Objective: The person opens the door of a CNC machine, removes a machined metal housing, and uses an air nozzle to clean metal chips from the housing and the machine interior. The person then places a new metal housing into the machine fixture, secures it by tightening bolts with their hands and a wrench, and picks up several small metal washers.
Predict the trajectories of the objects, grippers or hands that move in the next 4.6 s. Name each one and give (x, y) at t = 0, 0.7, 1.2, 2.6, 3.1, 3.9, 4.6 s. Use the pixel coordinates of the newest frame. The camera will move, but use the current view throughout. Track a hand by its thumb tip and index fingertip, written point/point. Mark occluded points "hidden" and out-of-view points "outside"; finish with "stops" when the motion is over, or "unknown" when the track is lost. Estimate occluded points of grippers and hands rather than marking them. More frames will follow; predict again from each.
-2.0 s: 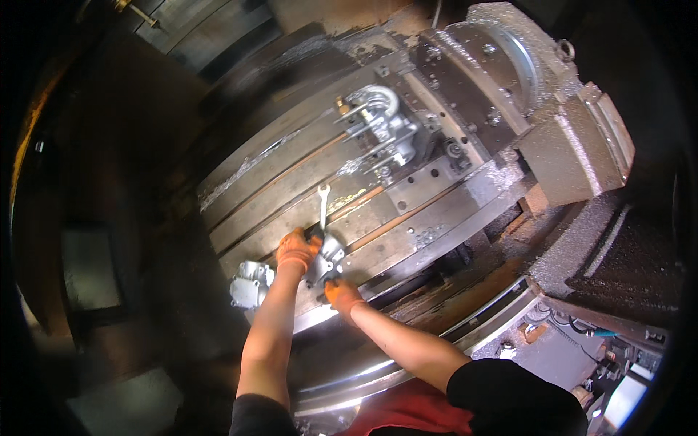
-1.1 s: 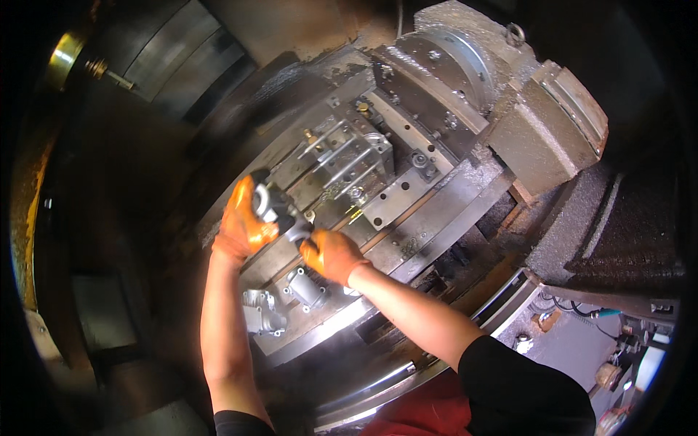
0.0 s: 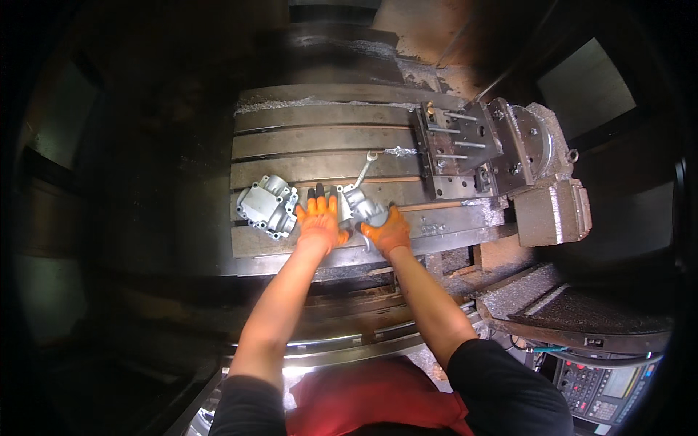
silver cast metal housing half: (330, 209) (330, 237) (328, 244) (431, 391) (385, 382) (428, 394) hidden
silver cast metal housing half: (368, 209) (377, 248) (378, 244) (426, 379) (413, 357) stops
left hand: (345, 236)/(330, 196) (338, 266)/(321, 234) (335, 272)/(320, 241) (441, 372)/(438, 366) (380, 384)/(380, 384) (417, 381)/(411, 362) (251, 186)/(241, 189)
right hand: (364, 227)/(394, 206) (362, 260)/(399, 244) (363, 256)/(400, 238) (435, 392)/(427, 382) (415, 362)/(407, 364) (421, 386)/(415, 386) (340, 268)/(333, 255)

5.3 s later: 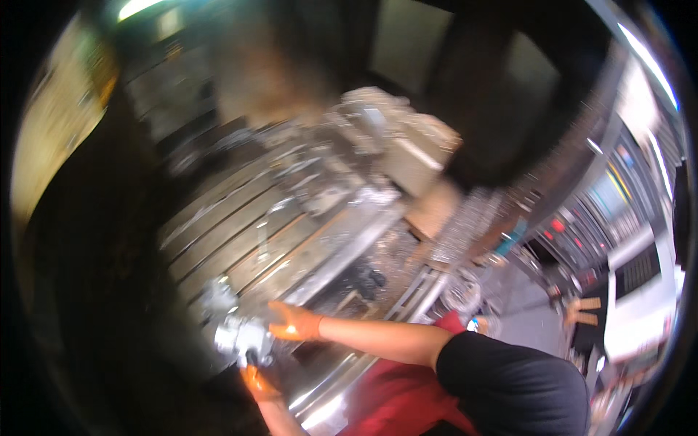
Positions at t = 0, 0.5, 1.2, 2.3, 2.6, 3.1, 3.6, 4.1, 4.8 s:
silver ribbed metal housing half: (242, 338) (260, 369) (234, 347) outside hidden hidden hidden hidden hidden
teal air blow gun with long nozzle: (509, 240) (512, 233) (515, 317) (451, 337) (439, 324) (430, 332) (429, 330) (427, 340) (431, 341)
left hand: (244, 356)/(244, 348) (253, 372)/(241, 363) (227, 351)/(221, 338) outside/(214, 405) outside outside outside outside outside/(254, 434)
right hand: (271, 328)/(271, 303) (474, 249)/(471, 253) (480, 326)/(475, 324) (442, 322)/(441, 325) (443, 318)/(440, 313) (438, 324)/(432, 317) (438, 321)/(430, 317) (435, 326)/(427, 322) (434, 329)/(426, 323)

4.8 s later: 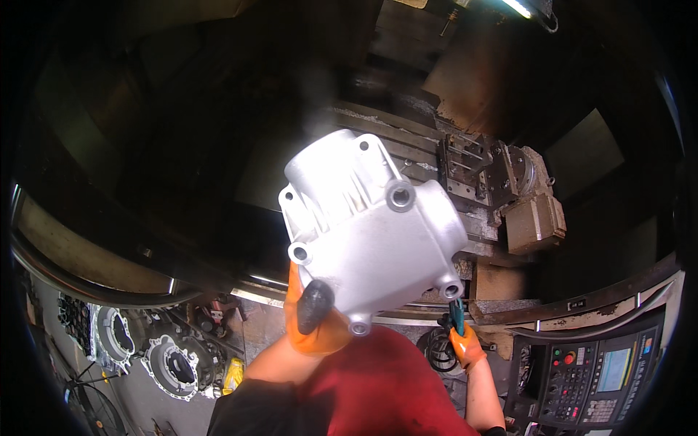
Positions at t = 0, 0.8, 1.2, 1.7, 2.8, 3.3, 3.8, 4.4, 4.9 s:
silver ribbed metal housing half: (371, 229) (283, 176) (287, 192) (284, 196) (318, 245) (292, 262) (284, 267) (302, 268) (294, 275)
teal air blow gun with long nozzle: (458, 316) (423, 327) (400, 317) (408, 306) (460, 262) (469, 238) (469, 224) (460, 239) (462, 231)
left hand: (322, 242)/(352, 209) (272, 182)/(275, 171) (276, 198)/(278, 183) (273, 205)/(283, 187) (309, 250)/(319, 238) (284, 274)/(294, 259) (278, 280)/(285, 268) (296, 281)/(301, 268) (289, 290)/(292, 274)
right hand: (449, 329)/(446, 322) (426, 353)/(425, 355) (406, 336)/(409, 339) (409, 329)/(413, 335) (452, 274)/(455, 279) (459, 248)/(460, 260) (458, 233)/(456, 244) (456, 247)/(453, 255) (459, 241)/(459, 248)

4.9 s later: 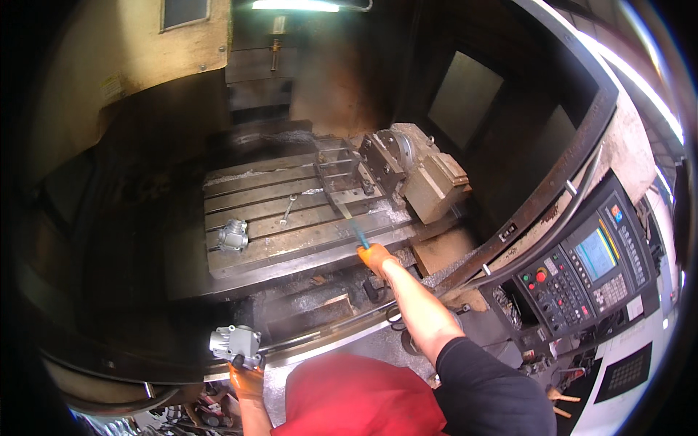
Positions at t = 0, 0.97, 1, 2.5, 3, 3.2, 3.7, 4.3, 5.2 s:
silver ribbed metal housing half: (236, 344) (232, 339) (231, 340) (190, 282) (198, 281) (197, 276) (235, 322) (262, 319) (348, 295)
teal air blow gun with long nozzle: (359, 234) (366, 235) (371, 233) (309, 316) (332, 341) (337, 343) (369, 245) (439, 310) (483, 275)
left hand: (238, 358)/(235, 344) (232, 354)/(236, 342) (231, 354)/(235, 343) (188, 288)/(193, 276) (183, 286)/(192, 277) (194, 288)/(203, 281) (231, 334)/(238, 322) (260, 331)/(266, 323) (358, 332)/(343, 301)
right hand: (361, 244)/(366, 249) (367, 248)/(373, 253) (366, 248)/(372, 253) (318, 336)/(330, 336) (340, 351)/(348, 351) (349, 353)/(355, 351) (362, 264)/(369, 271) (435, 315)/(433, 315) (394, 297)/(371, 291)

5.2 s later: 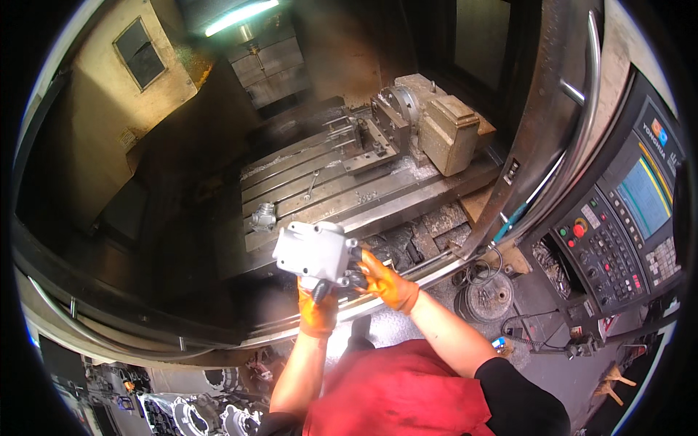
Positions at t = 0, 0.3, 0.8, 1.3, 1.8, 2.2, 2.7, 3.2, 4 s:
silver ribbed metal housing half: (316, 256) (312, 244) (287, 188) (307, 148) (309, 144) (310, 142) (310, 142) (316, 143) (318, 144)
left hand: (316, 292)/(311, 263) (305, 272)/(303, 241) (298, 197)/(290, 178) (310, 157)/(307, 149) (310, 161)/(309, 150) (309, 160)/(309, 150) (314, 156)/(310, 143) (320, 149)/(315, 136) (329, 160)/(321, 133)
right hand: (369, 258)/(354, 253) (345, 231)/(329, 219) (312, 192)/(309, 191) (317, 169)/(318, 163) (318, 165)/(321, 161) (320, 159)/(325, 156) (324, 160)/(325, 158) (324, 165)/(325, 162) (350, 117)/(352, 108)

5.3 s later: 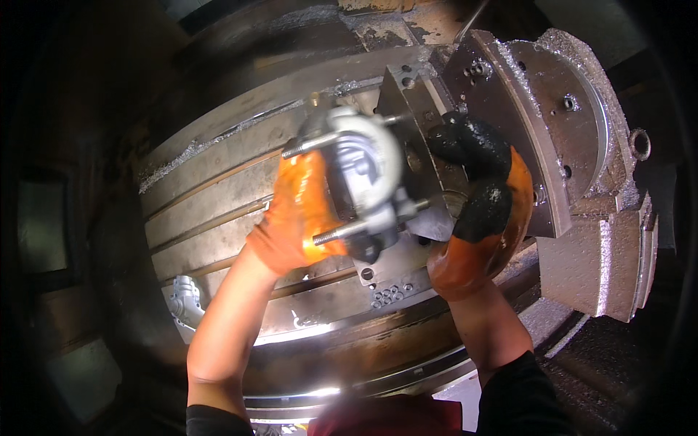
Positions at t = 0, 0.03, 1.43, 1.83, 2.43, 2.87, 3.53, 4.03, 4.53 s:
silver ribbed metal housing half: (365, 180) (386, 167) (417, 188) stops
silver hollow metal housing half: (185, 300) (185, 300) (229, 353) (172, 332) (205, 385) (161, 373) (179, 368) (167, 380) (175, 377)
teal air blow gun with long nozzle: (552, 423) (552, 423) (552, 423) (552, 423) (582, 409) outside outside outside outside
left hand: (371, 236)/(349, 144) (375, 236)/(352, 145) (216, 371)/(221, 353) (175, 354)/(159, 336) (191, 395)/(200, 388) (166, 387)/(162, 377) (170, 383)/(168, 371) (171, 394)/(168, 384) (176, 388)/(176, 380)
right hand: (468, 195)/(466, 148) (475, 192)/(462, 145) (257, 346)/(250, 331) (322, 420)/(333, 390) (551, 420)/(561, 409) outside outside outside outside

